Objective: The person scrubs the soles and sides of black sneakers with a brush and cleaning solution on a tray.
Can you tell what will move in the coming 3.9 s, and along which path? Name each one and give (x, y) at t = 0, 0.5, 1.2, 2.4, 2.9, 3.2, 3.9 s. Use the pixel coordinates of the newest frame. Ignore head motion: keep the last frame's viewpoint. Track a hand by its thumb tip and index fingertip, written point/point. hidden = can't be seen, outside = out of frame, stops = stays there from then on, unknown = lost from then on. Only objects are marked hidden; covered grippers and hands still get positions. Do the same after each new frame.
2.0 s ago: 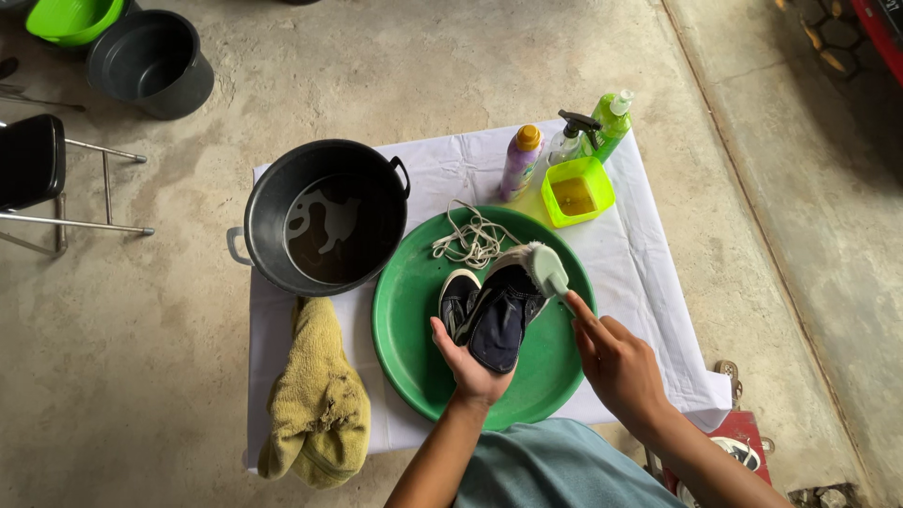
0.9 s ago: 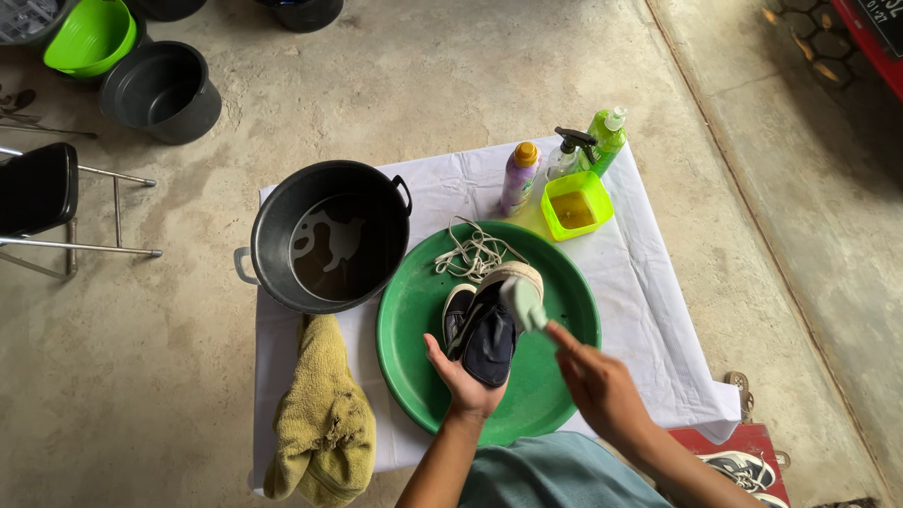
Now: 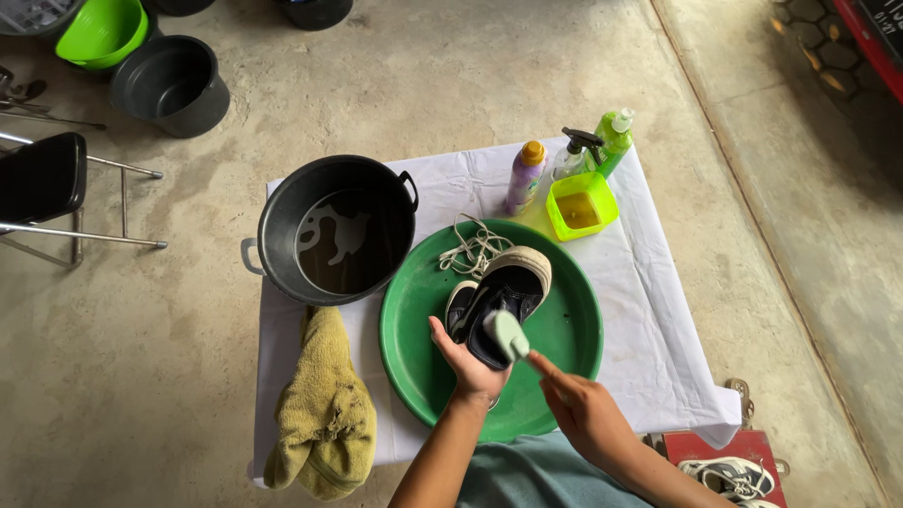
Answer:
black sneaker with white stripe and sole: (505, 299) (513, 294) (497, 293) (491, 287) (501, 302) (472, 288) (478, 293)
pale green scrub brush: (521, 350) (519, 328) (513, 350) (527, 324) (544, 295) (527, 358) (558, 341)
left hand: (431, 321)/(488, 293) (438, 315)/(502, 292) (425, 313)/(480, 279) (403, 309)/(483, 269) (506, 354)/(506, 288) (481, 316)/(478, 283) (463, 309)/(475, 290)
right hand: (542, 390)/(530, 348) (539, 371)/(529, 328) (535, 390)/(523, 347) (547, 368)/(542, 326) (561, 343)/(558, 300) (551, 398)/(539, 355) (561, 379)/(563, 351)

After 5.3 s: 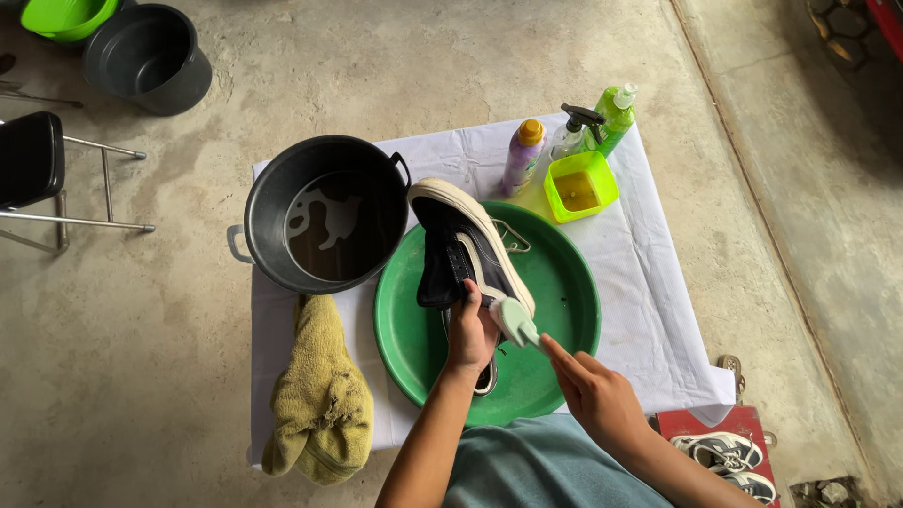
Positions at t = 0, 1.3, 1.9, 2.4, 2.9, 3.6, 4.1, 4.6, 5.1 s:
black sneaker with white stripe and sole: (470, 258) (471, 263) (487, 268) (490, 269) (492, 266) (482, 276) (487, 263) (512, 274) (506, 277)
pale green scrub brush: (532, 336) (534, 342) (540, 334) (535, 359) (535, 341) (539, 359) (534, 338) (535, 311) (537, 285)
left hand: (466, 284)/(482, 265) (459, 284)/(496, 271) (457, 279)/(507, 265) (454, 286)/(500, 270) (463, 279)/(507, 264) (451, 295)/(493, 275) (443, 284)/(497, 262) (458, 287)/(517, 270) (452, 288)/(513, 267)
right hand: (558, 373)/(545, 335) (565, 376)/(552, 338) (571, 370)/(557, 331) (563, 386)/(545, 347) (567, 379)/(550, 335) (570, 390)/(554, 353) (563, 378)/(547, 337) (560, 351)/(550, 312) (560, 326)/(551, 287)

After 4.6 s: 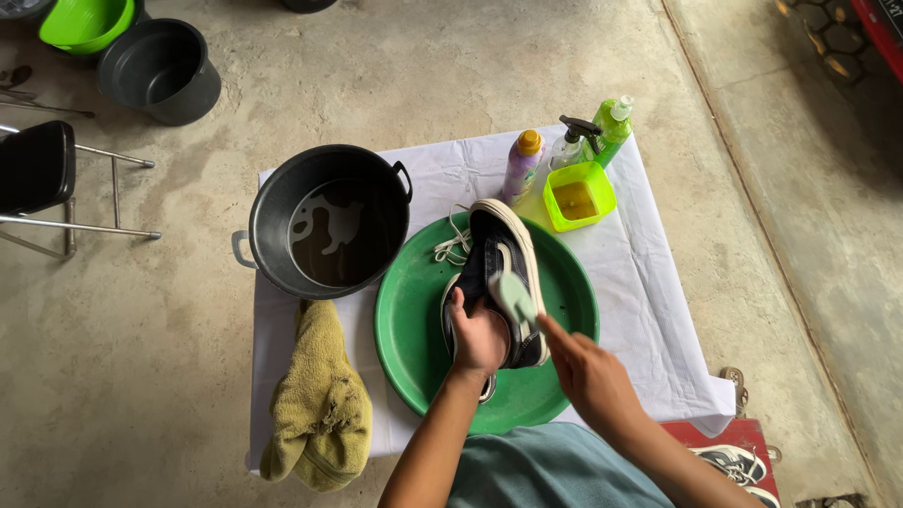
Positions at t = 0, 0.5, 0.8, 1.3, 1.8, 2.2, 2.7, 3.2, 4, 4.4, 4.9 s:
black sneaker with white stripe and sole: (506, 277) (500, 279) (474, 271) (499, 276) (513, 304) (534, 313) (517, 312) (530, 298) (489, 268) (494, 274) (473, 274)
pale green scrub brush: (528, 312) (530, 286) (530, 345) (531, 326) (540, 341) (534, 341) (549, 303) (592, 319) (550, 313) (563, 290) (570, 306)
left hand: (453, 289)/(511, 273) (447, 289)/(507, 270) (430, 288)/(487, 264) (447, 287)/(502, 268) (454, 294)/(513, 287) (479, 300)/(525, 313) (522, 316)/(532, 312) (558, 324)/(559, 325) (519, 307)/(513, 284) (526, 309)/(524, 291) (511, 290)/(512, 293)
right hand: (552, 351)/(543, 313) (551, 327)/(544, 288) (557, 379)/(544, 340) (554, 362)/(544, 324) (537, 386)/(551, 328) (538, 383)/(544, 333) (559, 340)/(566, 299) (609, 356)/(608, 317) (567, 350)/(564, 311) (576, 322)/(574, 284) (580, 341)/(582, 304)

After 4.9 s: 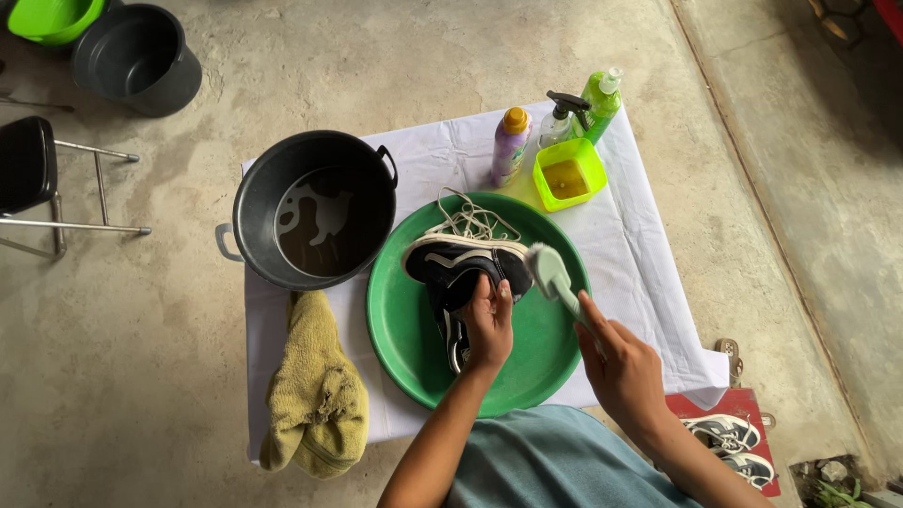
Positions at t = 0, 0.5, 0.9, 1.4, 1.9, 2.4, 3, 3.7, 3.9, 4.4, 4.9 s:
black sneaker with white stripe and sole: (468, 267) (480, 269) (477, 257) (502, 258) (521, 276) (491, 291) (498, 304) (492, 300) stops
pale green scrub brush: (567, 296) (554, 321) (538, 313) (554, 291) (568, 288) (550, 316) (561, 324) (537, 311) (519, 314) stops
left hand: (508, 282)/(510, 285) (493, 283)/(502, 276) (498, 288)/(510, 272) (510, 292)/(510, 253) (511, 301)/(516, 261) (477, 282)/(484, 275) (461, 306)/(481, 294) (458, 309)/(482, 295) (460, 307)/(479, 293) (460, 308)/(479, 293) (467, 308)/(491, 293)
right hand: (579, 332)/(580, 294) (573, 353)/(570, 314) (561, 352)/(554, 312) (568, 326)/(569, 289) (579, 321)/(582, 287) (560, 341)/(560, 322) (571, 346)/(569, 321) (552, 337)/(550, 310) (535, 341)/(532, 312) stops

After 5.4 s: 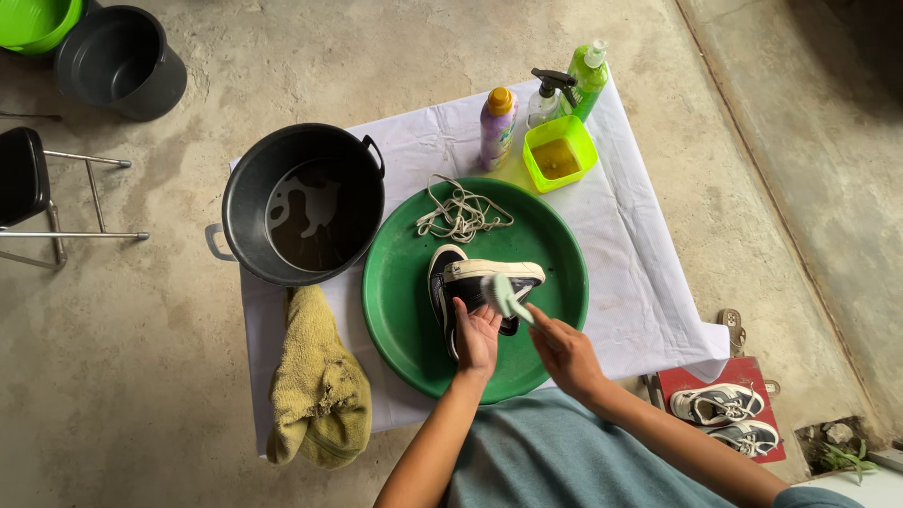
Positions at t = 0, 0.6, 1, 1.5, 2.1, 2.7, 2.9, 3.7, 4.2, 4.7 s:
black sneaker with white stripe and sole: (488, 286) (493, 288) (489, 291) (490, 300) (507, 291) (493, 282) (497, 280) (490, 275) (486, 278) (473, 289)
pale green scrub brush: (516, 308) (537, 303) (551, 306) (550, 303) (560, 299) (546, 298) (558, 316) (547, 304) (553, 303) (531, 302)
left hand: (453, 301)/(487, 283) (458, 302)/(494, 287) (450, 307)/(485, 290) (461, 316)/(498, 302) (491, 302)/(511, 286) (481, 290)/(499, 275) (484, 289)/(503, 279) (476, 287)/(503, 276) (462, 287)/(489, 274) (488, 288)/(483, 276)
right hand: (534, 335)/(530, 304) (549, 329)/(548, 303) (556, 324)/(559, 304) (560, 325)/(558, 301) (570, 317)/(567, 298) (558, 324)/(553, 297) (564, 327)/(564, 312) (558, 321)/(554, 303) (560, 316)/(558, 300) (543, 321)/(538, 295)

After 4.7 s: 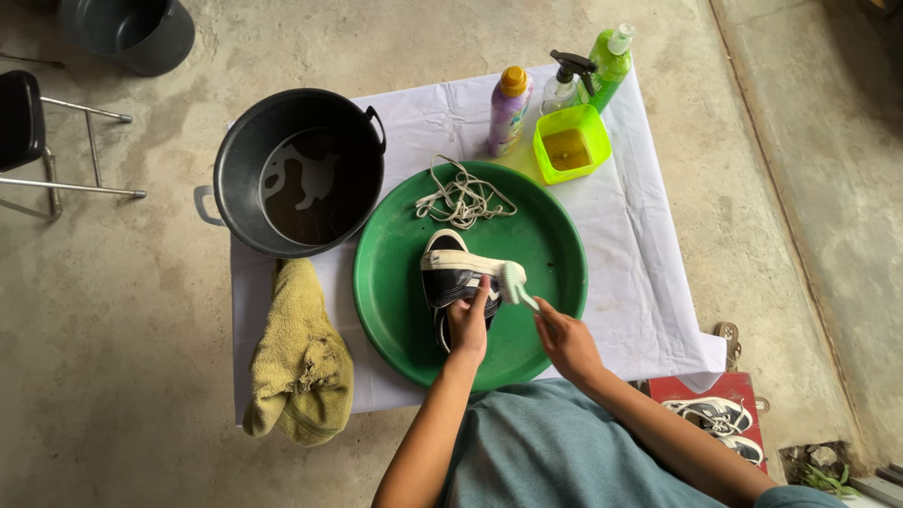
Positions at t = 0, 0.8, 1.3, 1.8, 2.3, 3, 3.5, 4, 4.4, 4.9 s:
black sneaker with white stripe and sole: (467, 279) (473, 270) (468, 268) (473, 273) (478, 271) (477, 282) (487, 280) (487, 274) (491, 269) (486, 266)
pale green scrub brush: (525, 298) (555, 264) (565, 250) (536, 271) (502, 296) (529, 298) (540, 317) (558, 276) (545, 276) (544, 283)
left hand: (482, 280)/(479, 267) (441, 284)/(467, 272) (431, 281)/(457, 269) (439, 283)/(466, 272) (447, 283)/(474, 273) (463, 275)/(474, 268) (496, 280)/(495, 300) (499, 280)/(500, 292) (498, 282)/(502, 271) (470, 265)/(479, 252)
right hand: (536, 318)/(533, 292) (563, 291)/(562, 262) (574, 279)/(574, 250) (550, 301)/(549, 269) (522, 323)/(516, 291) (538, 324)/(537, 295) (556, 327)/(535, 310) (550, 298)/(556, 294) (551, 297)/(557, 298) (550, 295)/(556, 308)

